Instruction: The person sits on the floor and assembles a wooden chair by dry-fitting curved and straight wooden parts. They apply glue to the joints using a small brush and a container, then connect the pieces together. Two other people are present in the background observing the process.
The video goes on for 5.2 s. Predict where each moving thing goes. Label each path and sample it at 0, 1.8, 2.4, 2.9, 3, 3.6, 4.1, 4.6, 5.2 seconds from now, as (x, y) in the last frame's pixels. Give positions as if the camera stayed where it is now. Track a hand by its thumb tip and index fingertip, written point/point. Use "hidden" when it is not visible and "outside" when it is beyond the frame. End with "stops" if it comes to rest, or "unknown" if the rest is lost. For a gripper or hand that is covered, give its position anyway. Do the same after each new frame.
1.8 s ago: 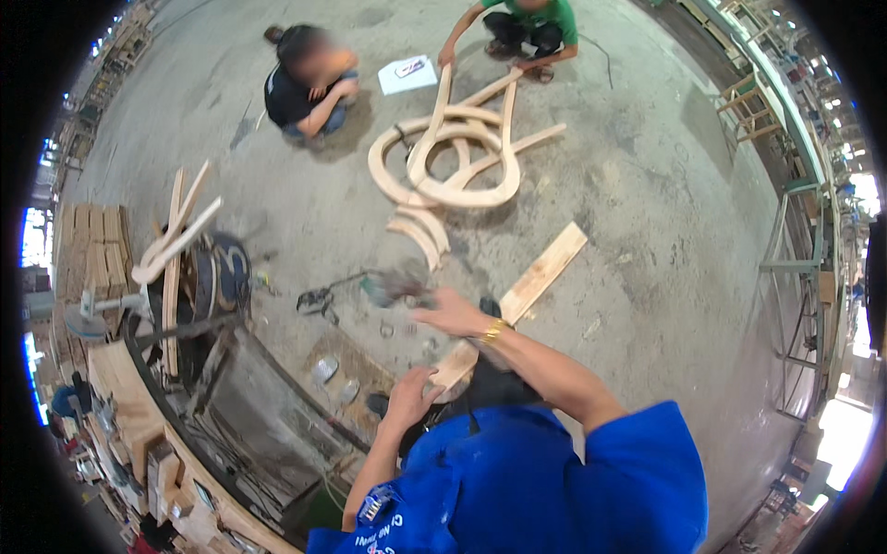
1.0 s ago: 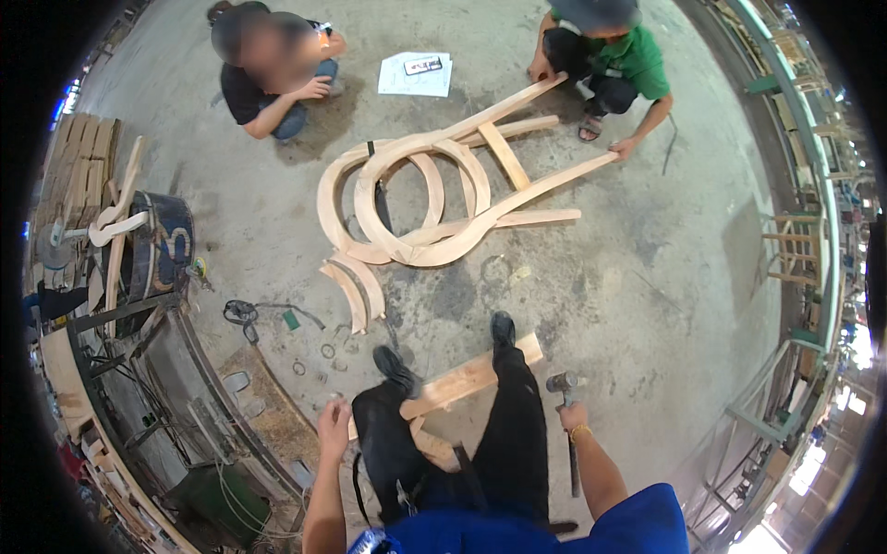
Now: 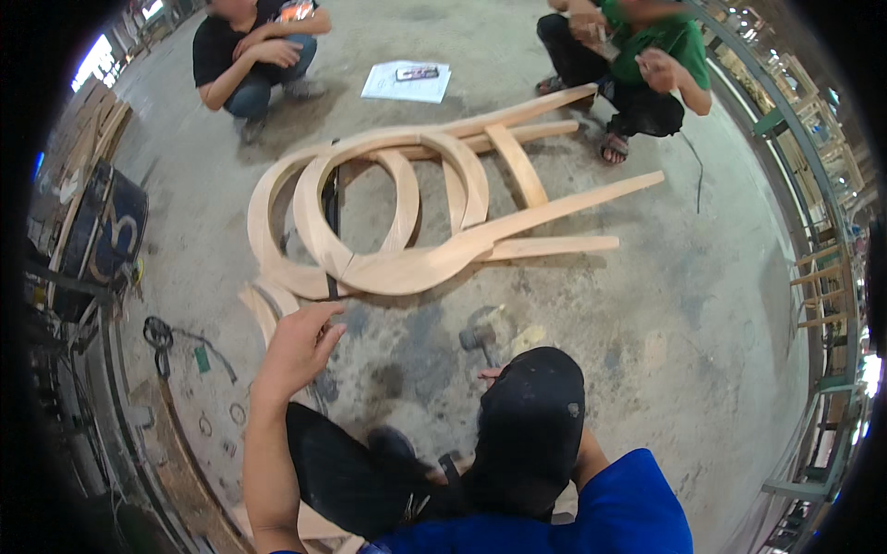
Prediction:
dark mallet: (489, 360) (513, 361) (546, 384) (470, 336) (522, 316) (564, 353) (480, 346) (658, 231) (692, 224)
long wooden chair leg with crossbar: (471, 126) (471, 126) (516, 176) (486, 160) (496, 165) (522, 181) (513, 182) (507, 189) (519, 213)
long wooden chair leg with curved end: (478, 240) (478, 240) (502, 320) (457, 343) (488, 342) (494, 339) (498, 343) (473, 350) (474, 376)
curved wooden top rail with dowel ends: (310, 222) (310, 222) (334, 245) (298, 234) (309, 232) (310, 241) (296, 233) (277, 237) (276, 250)
curved wooden rail with end holes: (471, 173) (471, 173) (522, 236) (524, 227) (539, 221) (523, 250) (508, 257) (492, 259) (499, 281)
right hand: (513, 399)/(510, 408) (500, 386)/(496, 396) (536, 399)/(542, 403) (476, 352)/(479, 331) (500, 317)/(499, 299) (557, 376)/(556, 368) (499, 361)/(502, 356) (650, 246)/(653, 261) (670, 238)/(670, 251)

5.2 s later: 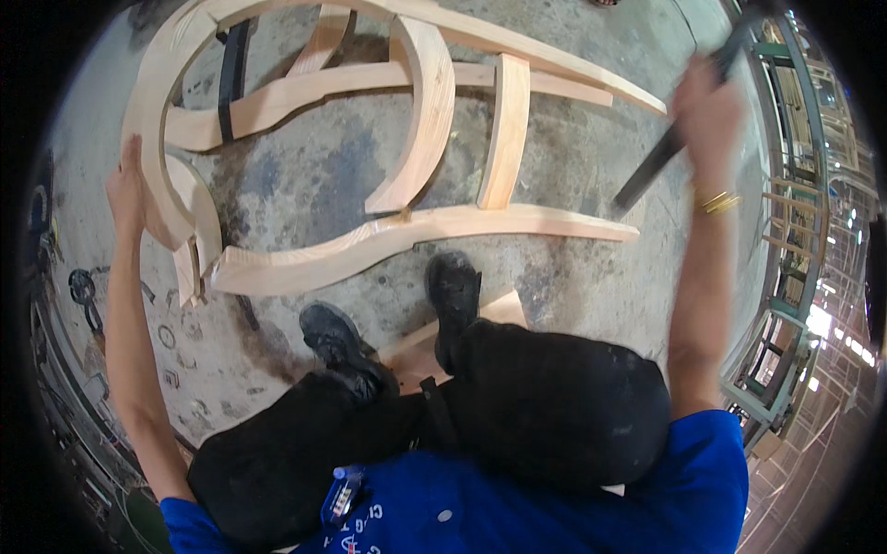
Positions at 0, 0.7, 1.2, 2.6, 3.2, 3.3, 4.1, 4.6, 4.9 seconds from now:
dark mallet: (718, 69) (577, 295) (790, 210) (602, 283) (674, 265) (646, 272) (584, 291) (602, 297) (566, 285)
long wooden chair leg with crossbar: (457, 25) (512, 59) (504, 74) (478, 69) (482, 52) (481, 50) (470, 42) (507, 45) (495, 50)
long wooden chair leg with curved end: (402, 233) (403, 250) (404, 271) (402, 249) stops
curved wooden top rail with dowel ends: (146, 138) (170, 110) (170, 135) (212, 124) (190, 143) (187, 144) (177, 210) (246, 165) (230, 164)
curved wooden rail with end holes: (432, 114) (454, 136) (449, 160) (416, 128) (403, 155) (404, 155) (388, 145) (451, 129) (470, 125)
left hand: (146, 126)/(152, 139) (158, 110)/(161, 132) (154, 133)/(163, 148) (560, 165)/(517, 165) (576, 155)/(546, 153) (582, 158)/(550, 156) (579, 155)/(538, 148) (597, 128)/(565, 128) (592, 109)/(563, 124)
right hand: (686, 74)/(681, 92) (603, 191)/(614, 196) (745, 213)/(744, 205) (574, 291)/(571, 296) (635, 290)/(641, 291) (613, 298)/(619, 301) (567, 317)/(574, 308) (579, 316)/(576, 309) (599, 285)/(605, 279)

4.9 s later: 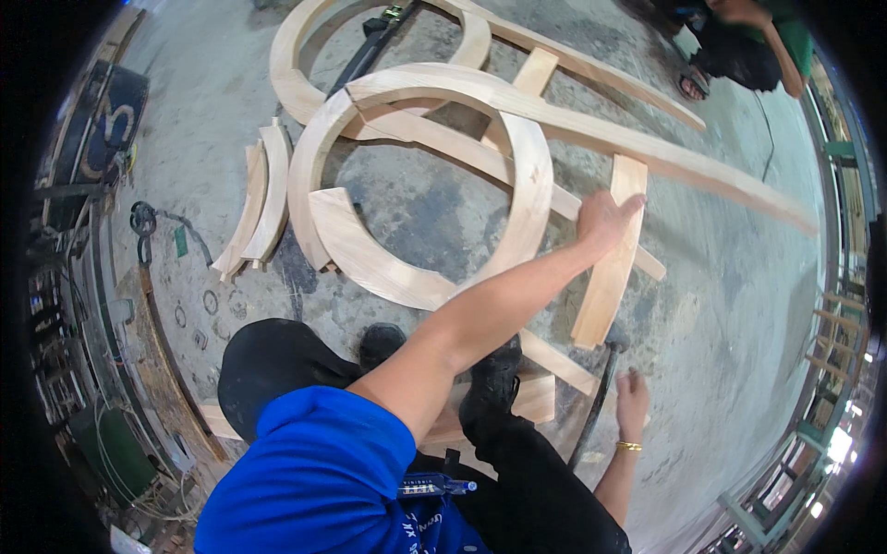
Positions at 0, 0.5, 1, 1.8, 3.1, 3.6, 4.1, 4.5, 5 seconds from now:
long wooden chair leg with crossbar: (568, 125) (571, 139) (547, 120) (569, 126) (542, 126) (539, 124) (555, 139) (573, 146) (575, 148)
curved wooden top rail with dowel ends: (304, 173) (317, 140) (283, 136) (283, 164) (241, 200) (216, 133) stops
curved wooden rail with end holes: (532, 194) (539, 215) (548, 201) (556, 212) (589, 229) (585, 230) (562, 233) (548, 231) (560, 235)
left hand: (646, 200)/(617, 211) (509, 115)/(494, 105) (293, 162)/(266, 117) (295, 144)/(298, 168) (240, 214)/(233, 189) (182, 170)/(172, 197) (422, 173)/(408, 149) (559, 239)/(551, 229) (579, 241)/(577, 231)
right hand: (621, 373)/(629, 368) (615, 256)/(607, 273) (640, 224)/(619, 234) (642, 232)/(632, 228) (651, 253)/(637, 244) (650, 258)/(638, 251) (618, 265)/(624, 248) (609, 272)/(621, 253) (614, 276)/(636, 256)

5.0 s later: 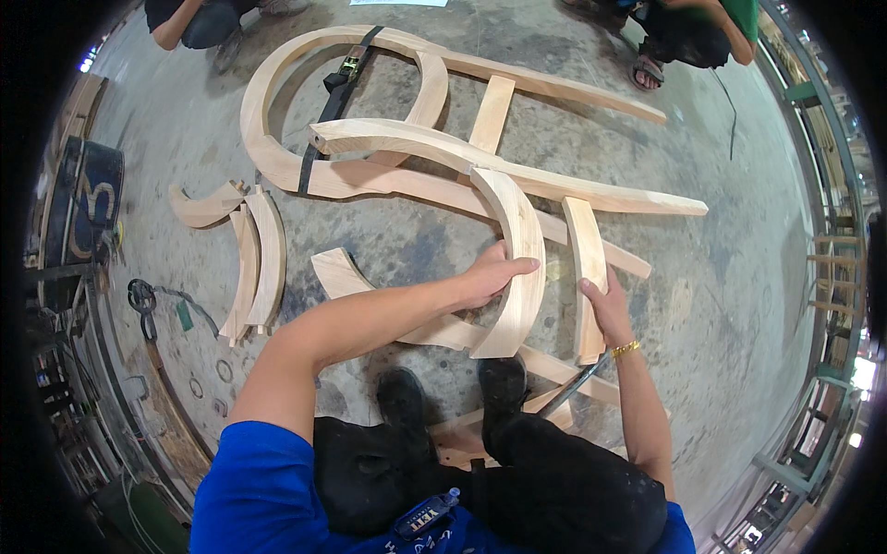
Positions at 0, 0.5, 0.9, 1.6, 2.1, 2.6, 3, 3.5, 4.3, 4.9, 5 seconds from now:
long wooden chair leg with crossbar: (520, 176) (502, 171) (509, 178) stops
curved wooden rail with end holes: (523, 256) (511, 269) (530, 263) (603, 286) (533, 250) (425, 276) (409, 298) (409, 306) (438, 262) (464, 255) (466, 254)
left hand: (539, 262)/(537, 250) (435, 157)/(450, 140) (457, 159)/(466, 154) (455, 161)/(462, 157) (520, 263)/(509, 219) (437, 290)/(453, 241) (428, 278)/(456, 251) (433, 290)/(457, 252) (444, 194)/(475, 232) (475, 165)/(490, 200) (481, 170)/(494, 203)
right hand: (580, 283)/(599, 258) (494, 245)/(519, 195) (521, 238)/(539, 207) (620, 259)/(584, 236) (540, 241)/(554, 208) (457, 307)/(457, 252) (454, 323)/(450, 274) (452, 325)/(443, 281) (498, 302)/(446, 282) (502, 264)/(460, 280) (503, 265)/(462, 281)

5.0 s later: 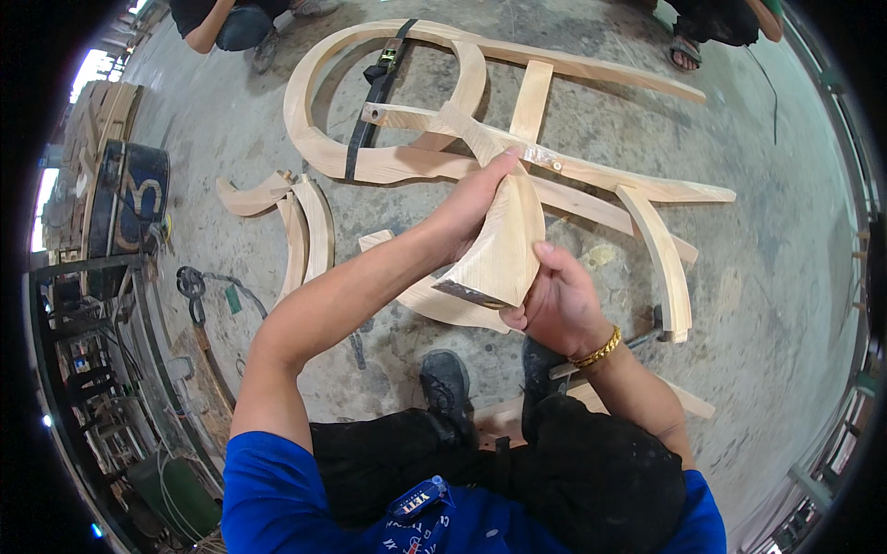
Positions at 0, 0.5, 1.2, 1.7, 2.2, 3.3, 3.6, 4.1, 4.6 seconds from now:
long wooden chair leg with crossbar: (554, 162) (554, 162) (554, 162) (554, 162) (554, 162) (810, 264) hidden hidden hidden
curved wooden rail with end holes: (506, 229) (519, 197) (515, 219) (513, 220) (687, 239) (760, 402) (828, 432) hidden (720, 121)
left hand: (518, 146)/(535, 180) (548, 202)/(512, 154) (515, 152)/(508, 131) (515, 155)/(505, 131) (475, 171)/(466, 154) (750, 125)/(754, 144) unknown
right hand: (542, 238)/(501, 254) (504, 253)/(522, 184) (503, 267)/(526, 205) (500, 267)/(523, 208) (662, 261)/(642, 237) (745, 419)/(747, 361) (783, 468)/(833, 410) unknown

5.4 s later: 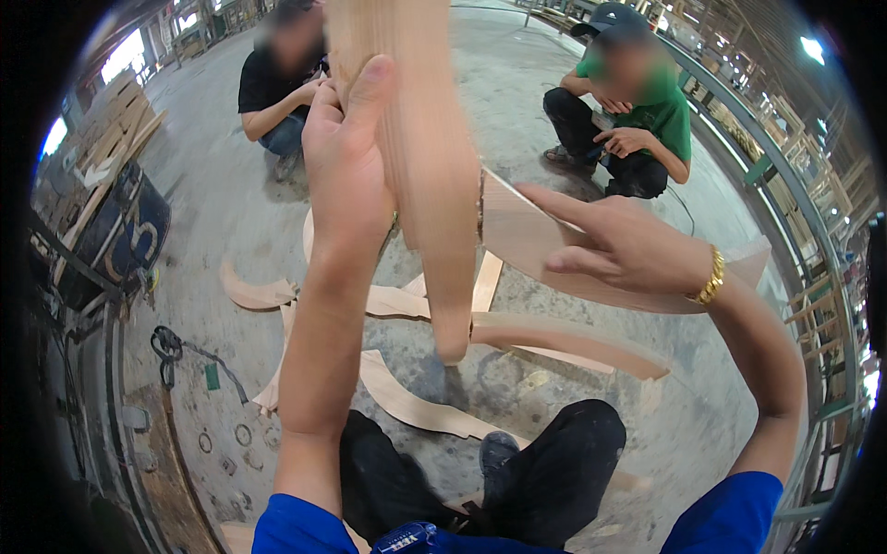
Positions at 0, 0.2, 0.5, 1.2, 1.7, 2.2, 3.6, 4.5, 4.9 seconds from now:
long wooden chair leg with crossbar: (437, 187) (447, 178) (440, 178) (443, 178) (407, 192) (335, 242) (404, 218) (480, 163) (480, 161)
curved wooden rail with end holes: (582, 263) (585, 267) (578, 252) (576, 250) (557, 254) (566, 297) (602, 301) (628, 280) (631, 286)
left hand: (380, 57)/(387, 61) (419, 124)/(409, 119) (417, 128)/(412, 124) (425, 122)/(420, 120) (390, 164)/(379, 150) (397, 284)/(359, 240) (464, 261)/(429, 206) (517, 177)/(495, 130) (520, 181)/(494, 133)
right hand: (555, 264)/(530, 188) (504, 220)/(489, 153) (483, 213)/(481, 159) (489, 202)/(514, 185) (523, 301)/(549, 212) (689, 341)/(680, 286) (681, 358)/(691, 317) (682, 335)/(694, 305) (690, 338)/(697, 309)

